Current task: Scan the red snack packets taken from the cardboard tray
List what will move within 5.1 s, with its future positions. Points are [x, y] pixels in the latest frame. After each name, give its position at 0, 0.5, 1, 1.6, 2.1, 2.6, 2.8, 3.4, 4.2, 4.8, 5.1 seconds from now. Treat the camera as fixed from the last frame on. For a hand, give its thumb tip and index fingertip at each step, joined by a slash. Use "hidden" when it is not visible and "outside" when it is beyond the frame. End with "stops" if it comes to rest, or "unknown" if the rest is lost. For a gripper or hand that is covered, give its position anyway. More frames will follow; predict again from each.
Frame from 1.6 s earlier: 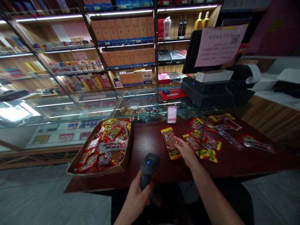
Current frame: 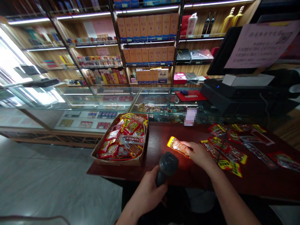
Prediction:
black handheld barcode scanner: [167, 167] [166, 170] [158, 158] [155, 169] [160, 156] [162, 159] [166, 164] [165, 165] [155, 160] [158, 158] [164, 165]
long yellow-ended red snack packet: [180, 148] [179, 147] [144, 126] [121, 154] [124, 151] stops
long yellow-ended red snack packet: [213, 152] [213, 152] [213, 152] [213, 152] [213, 147] [187, 150] [187, 148] [183, 147] [124, 137] stops
long yellow-ended red snack packet: [232, 167] [232, 167] [232, 167] [232, 167] [232, 167] [192, 160] [197, 160] [197, 160] [197, 160] [193, 155] [189, 155]
left hand: [164, 185]/[170, 177] [164, 188]/[170, 178] [163, 168]/[161, 165] [163, 166]/[162, 168] [165, 165]/[162, 164] [169, 170]/[165, 168] [172, 179]/[168, 175] [170, 181]/[168, 175] [161, 168]/[159, 165] [165, 167]/[161, 165] [171, 178]/[167, 173]
right hand: [187, 148]/[179, 142] [187, 148]/[179, 142] [147, 124]/[143, 119] [124, 154]/[121, 151] [202, 142]/[206, 137] [188, 154]/[188, 149] [189, 153]/[186, 142] [185, 152]/[182, 141] [133, 135]/[131, 128] [200, 163]/[195, 152] [197, 163]/[191, 151]

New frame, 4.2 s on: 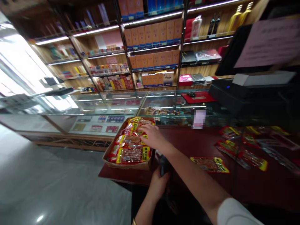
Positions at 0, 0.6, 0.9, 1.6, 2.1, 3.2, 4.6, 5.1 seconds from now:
black handheld barcode scanner: [164, 164] [167, 162] [173, 170] [186, 177] [172, 168] [169, 164] [185, 175] [185, 174]
long yellow-ended red snack packet: [209, 164] [204, 159] [200, 159] [201, 158] [195, 148] [137, 131] stops
small red and yellow snack packet: [228, 146] [228, 146] [228, 146] [228, 146] [228, 146] [228, 143] [187, 153] [186, 155]
left hand: [171, 172]/[168, 169] [175, 171]/[171, 170] [182, 183]/[177, 178] [190, 196]/[189, 187] [177, 180]/[174, 176] [175, 172]/[171, 171] [186, 194]/[187, 184] [188, 193]/[190, 186]
right hand: [142, 138]/[139, 131] [213, 168]/[206, 156] [209, 168]/[201, 155] [208, 168]/[201, 155] [195, 149]/[193, 139] [230, 150]/[231, 145] [191, 159]/[190, 148] [190, 159]/[189, 149]

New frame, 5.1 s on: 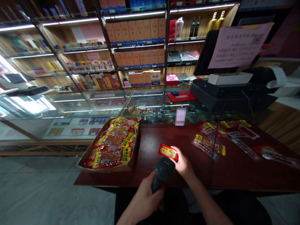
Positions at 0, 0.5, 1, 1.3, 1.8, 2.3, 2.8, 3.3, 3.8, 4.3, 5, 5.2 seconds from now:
black handheld barcode scanner: [163, 172] [166, 167] [167, 161] [165, 162] [167, 170] [168, 171] [147, 162] [148, 160] [151, 163] [162, 172] [158, 164] [152, 161]
small red and yellow snack packet: [168, 153] [168, 151] [169, 150] [170, 153] [178, 143] [175, 146] [125, 124] [122, 124] stops
clear packet of dark red snack: [205, 149] [205, 149] [205, 149] [205, 149] [205, 149] [205, 149] [205, 149] [205, 149] [180, 146] [179, 144] [184, 142] [158, 131]
left hand: [164, 191]/[166, 183] [170, 181]/[168, 177] [171, 174]/[169, 172] [169, 174]/[167, 172] [169, 189]/[170, 182] [169, 188]/[171, 182] [152, 170]/[150, 169] [153, 168]/[151, 167] [159, 172]/[155, 172] [166, 188]/[166, 185] [164, 175]/[161, 173] [157, 170]/[156, 168]
right hand: [171, 157]/[171, 147] [171, 158]/[170, 147] [172, 159]/[170, 147] [175, 157]/[172, 151] [181, 145]/[180, 141] [177, 147]/[176, 142] [128, 122]/[125, 120] [184, 136]/[186, 130] [186, 147]/[183, 146] [178, 148]/[180, 148] [182, 145]/[181, 141] [161, 133]/[160, 129]

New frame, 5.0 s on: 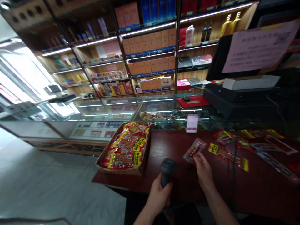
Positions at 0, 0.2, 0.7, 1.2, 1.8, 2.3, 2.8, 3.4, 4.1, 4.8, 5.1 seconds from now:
black handheld barcode scanner: [167, 170] [161, 167] [157, 167] [158, 163] [162, 165] [170, 170] [174, 178] [158, 169] [158, 166] [161, 166] [161, 167]
clear packet of dark red snack: [195, 150] [167, 136] [130, 127] [138, 125] stops
long yellow-ended red snack packet: [228, 157] [228, 157] [228, 157] [222, 153] [191, 159] [196, 154] [195, 157] [169, 142] [122, 159] stops
small red and yellow snack packet: hidden hidden hidden hidden [219, 136] [219, 136] [219, 136] [219, 136] [219, 136] [198, 151] [196, 154]
long yellow-ended red snack packet: hidden hidden hidden hidden [225, 133] [225, 133] [225, 133] [225, 133] [225, 133] [209, 143] [205, 143]
left hand: [173, 182]/[170, 180] [165, 176]/[165, 174] [164, 175]/[163, 174] [162, 171]/[162, 170] [168, 173]/[166, 173] [176, 187]/[174, 181] [179, 199]/[177, 192] [164, 179]/[162, 177] [163, 175]/[161, 176] [167, 176]/[164, 176] [168, 177]/[164, 176]
right hand: [192, 153]/[192, 149] [170, 139]/[169, 135] [130, 130]/[129, 126] [214, 152]/[214, 145] [193, 165]/[194, 151] [194, 154]/[194, 154] [192, 160]/[190, 157] [172, 142]/[172, 139] [156, 128]/[155, 124] [204, 160]/[198, 152] [207, 162]/[216, 157]

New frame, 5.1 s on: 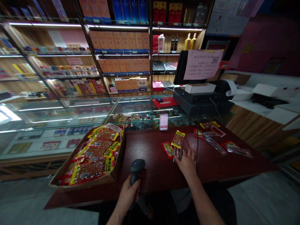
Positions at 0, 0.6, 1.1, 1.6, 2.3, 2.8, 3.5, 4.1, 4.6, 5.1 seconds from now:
black handheld barcode scanner: [136, 169] [141, 178] [138, 178] [133, 179] [135, 173] [132, 171] [142, 179] [142, 177] [142, 173] [141, 172]
clear packet of dark red snack: [178, 153] [162, 160] [158, 159] [157, 159] [129, 142] [101, 144] stops
small red and yellow snack packet: [168, 149] [168, 149] [168, 149] [168, 149] [168, 149] [168, 149] [158, 153] [156, 148] [150, 150] [149, 150]
left hand: [142, 178]/[140, 178] [143, 197]/[145, 187] [139, 197]/[141, 191] [134, 202]/[134, 195] [140, 183]/[138, 180] [139, 180]/[137, 180] [145, 195]/[143, 190] [148, 192]/[146, 192] [146, 188]/[144, 188] [145, 188]/[142, 188]
right hand: [176, 156]/[183, 150] [166, 164]/[165, 159] [164, 164]/[162, 159] [162, 162]/[159, 158] [134, 145]/[130, 141] [127, 145]/[123, 138] [162, 158]/[161, 152] [160, 153]/[155, 150] [145, 162]/[146, 158] [154, 154]/[149, 149]

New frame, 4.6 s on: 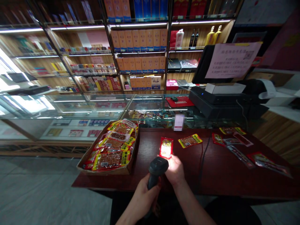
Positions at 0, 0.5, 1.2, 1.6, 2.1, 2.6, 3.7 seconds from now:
black handheld barcode scanner: [157, 169] [156, 168] [148, 165] [144, 164] [149, 169] [160, 174] [147, 171]
small red and yellow snack packet: [166, 148] [164, 148] [120, 127] [125, 126] [125, 126] [125, 126] hidden
long yellow-ended red snack packet: [190, 141] [190, 141] [190, 141] [190, 141] [175, 151] [176, 152] [136, 128]
right hand: [160, 159]/[161, 155] [169, 153]/[164, 147] [126, 125]/[121, 123] [165, 134]/[165, 129] [178, 153]/[177, 145] [182, 157]/[181, 151] [140, 131]/[137, 127]

